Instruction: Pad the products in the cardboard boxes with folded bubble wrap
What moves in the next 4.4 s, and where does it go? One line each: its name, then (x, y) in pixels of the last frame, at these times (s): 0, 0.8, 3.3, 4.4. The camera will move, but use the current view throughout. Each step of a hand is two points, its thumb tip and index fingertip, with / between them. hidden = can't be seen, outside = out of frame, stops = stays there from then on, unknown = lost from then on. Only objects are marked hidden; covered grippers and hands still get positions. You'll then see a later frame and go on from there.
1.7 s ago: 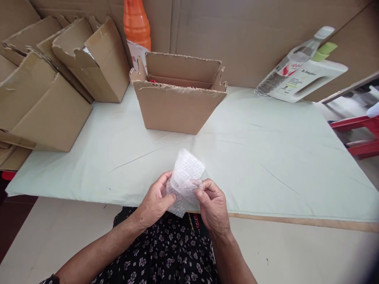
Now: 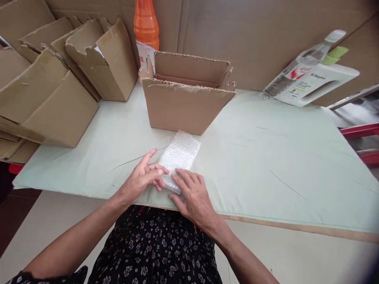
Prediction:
cardboard box with red snack packs: (185, 93) (185, 93) (185, 93) (92, 108)
bubble wrap strip: (179, 160) (174, 169) (104, 97) (104, 97)
left hand: (163, 169)/(157, 149) (158, 190)/(166, 177) (123, 148)/(120, 129) (104, 156)/(79, 141)
right hand: (175, 190)/(171, 179) (179, 187)/(173, 182) (254, 138)/(251, 133) (122, 126)/(129, 107)

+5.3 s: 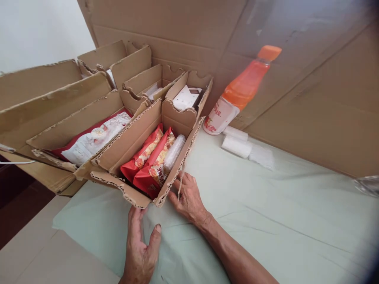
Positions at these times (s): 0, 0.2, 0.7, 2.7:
left hand: (153, 222)/(138, 203) (153, 222)/(137, 202) (153, 230)/(158, 218) (202, 193)/(209, 192)
right hand: (168, 190)/(165, 182) (166, 191)/(164, 181) (167, 192)/(163, 181) (261, 70)/(328, 79)

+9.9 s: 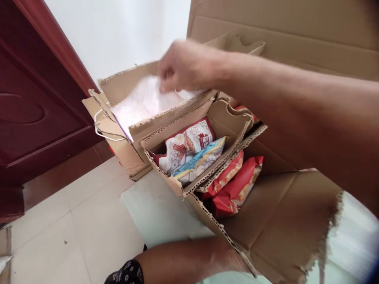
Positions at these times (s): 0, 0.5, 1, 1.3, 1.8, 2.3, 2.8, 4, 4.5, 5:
cardboard box with red snack packs: (261, 201) (261, 201) (261, 201) (261, 201) (261, 201) (261, 201) (237, 190) (321, 275) (325, 277) outside
wide bubble wrap sheet: (145, 101) outside outside outside outside stops
bubble wrap strip: hidden (353, 264) (317, 250) (355, 249) (367, 281) (367, 281) (367, 281) (367, 281) outside outside

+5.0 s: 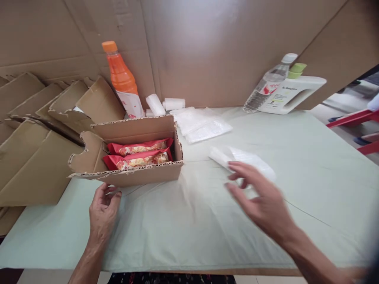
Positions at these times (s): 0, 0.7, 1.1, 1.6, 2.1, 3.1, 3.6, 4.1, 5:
cardboard box with red snack packs: (131, 154) (151, 125) (147, 124) stops
bubble wrap strip: (243, 164) (243, 164) (243, 164) (239, 170) (155, 215) (172, 195) (154, 225) (154, 225) (154, 201)
left hand: (120, 191)/(112, 183) (137, 157)/(131, 147) (137, 160)/(129, 145) (132, 168)/(120, 154) (127, 195)/(127, 182) (161, 232)/(156, 195) (139, 243)/(141, 213) (131, 280)/(142, 260) (137, 250)/(148, 233)
right hand: (229, 182)/(226, 164) (177, 152)/(178, 144) (177, 152)/(177, 141) (209, 178)/(207, 171) (174, 217)/(168, 202) (176, 200)/(173, 199) (158, 175)/(155, 170) (175, 270)/(155, 261) (167, 239)/(153, 232)

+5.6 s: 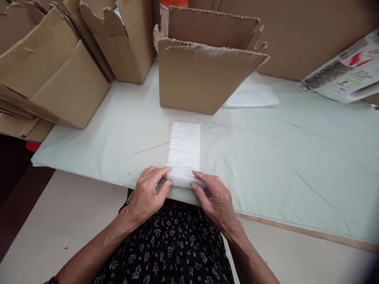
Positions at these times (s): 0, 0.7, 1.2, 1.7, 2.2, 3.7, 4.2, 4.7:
cardboard box with red snack packs: (206, 61) (206, 61) (206, 61) (206, 61) (206, 61) (221, 123) (221, 122) (220, 115)
bubble wrap strip: (184, 156) (182, 161) (179, 173) (180, 177) (168, 171) hidden (210, 139) (245, 132)
left hand: (167, 178)/(172, 170) (171, 171)/(174, 161) (176, 176)/(168, 158) (182, 173)/(176, 160) (173, 167)/(168, 160) (171, 142)/(190, 141) (173, 142)/(191, 140) (177, 154)/(177, 130)
right hand: (195, 183)/(193, 174) (191, 183)/(189, 172) (193, 179)/(191, 169) (191, 177)/(188, 175) (186, 184)/(181, 174) unknown

